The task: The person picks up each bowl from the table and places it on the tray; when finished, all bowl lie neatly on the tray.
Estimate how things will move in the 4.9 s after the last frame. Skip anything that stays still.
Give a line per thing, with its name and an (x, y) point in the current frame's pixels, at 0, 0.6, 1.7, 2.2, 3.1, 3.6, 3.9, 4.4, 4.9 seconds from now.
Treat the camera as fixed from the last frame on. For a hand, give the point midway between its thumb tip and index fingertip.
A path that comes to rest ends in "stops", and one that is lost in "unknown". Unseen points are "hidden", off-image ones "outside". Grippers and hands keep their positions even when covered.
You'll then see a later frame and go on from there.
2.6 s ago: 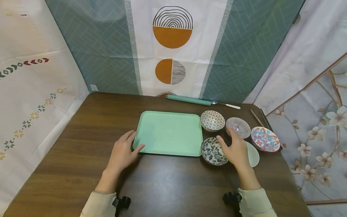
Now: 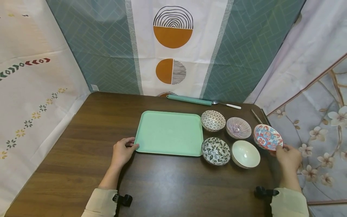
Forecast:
red and blue floral bowl: (268, 137) (260, 122) (197, 116) (178, 117) (151, 116) stops
right hand: (282, 146) (273, 127) (208, 114) (188, 113) (161, 115) (167, 114) (177, 115) (192, 115) (208, 118)

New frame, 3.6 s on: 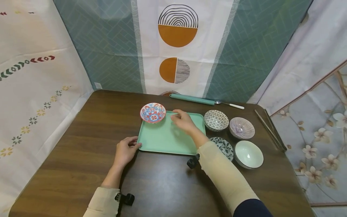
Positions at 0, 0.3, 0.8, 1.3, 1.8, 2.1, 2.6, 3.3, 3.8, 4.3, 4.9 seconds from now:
cream bowl with brown rim: (249, 155) (249, 155) (249, 155) (249, 155) (249, 155) (249, 155) (249, 155) (249, 155) (252, 147) (231, 133) (193, 131)
right hand: (170, 113) (180, 114) (195, 115) (212, 118) (228, 125) (239, 128) (255, 137) (256, 149) (261, 143) (240, 129) (201, 128)

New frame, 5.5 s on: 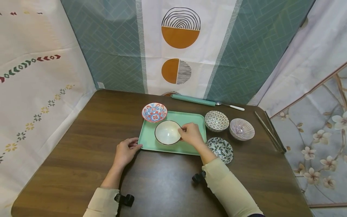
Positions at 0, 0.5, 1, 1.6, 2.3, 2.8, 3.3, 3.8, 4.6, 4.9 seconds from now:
cream bowl with brown rim: (168, 133) (156, 134) (150, 134) stops
purple striped bowl: (242, 130) (242, 130) (242, 130) (242, 130) (242, 130) (242, 130) (242, 130) (243, 129) (240, 117) (228, 113)
right hand: (176, 131) (164, 133) (161, 131) (188, 121) (218, 119) (240, 122) (253, 128) (251, 131) (248, 118) (236, 113)

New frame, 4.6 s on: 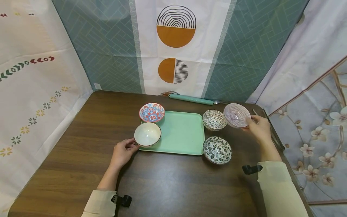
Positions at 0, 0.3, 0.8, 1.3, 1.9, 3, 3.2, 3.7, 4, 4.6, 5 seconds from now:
purple striped bowl: (237, 116) (225, 112) (203, 112) (184, 119) (174, 123) stops
geometric lattice patterned bowl: (214, 120) (214, 120) (214, 120) (214, 120) (214, 120) (214, 120) (214, 120) (215, 120) (218, 114) (199, 114) (197, 115)
right hand: (246, 117) (234, 112) (212, 111) (194, 117) (181, 122) (223, 113) (223, 117) (223, 120) (227, 114) (208, 113) (205, 115)

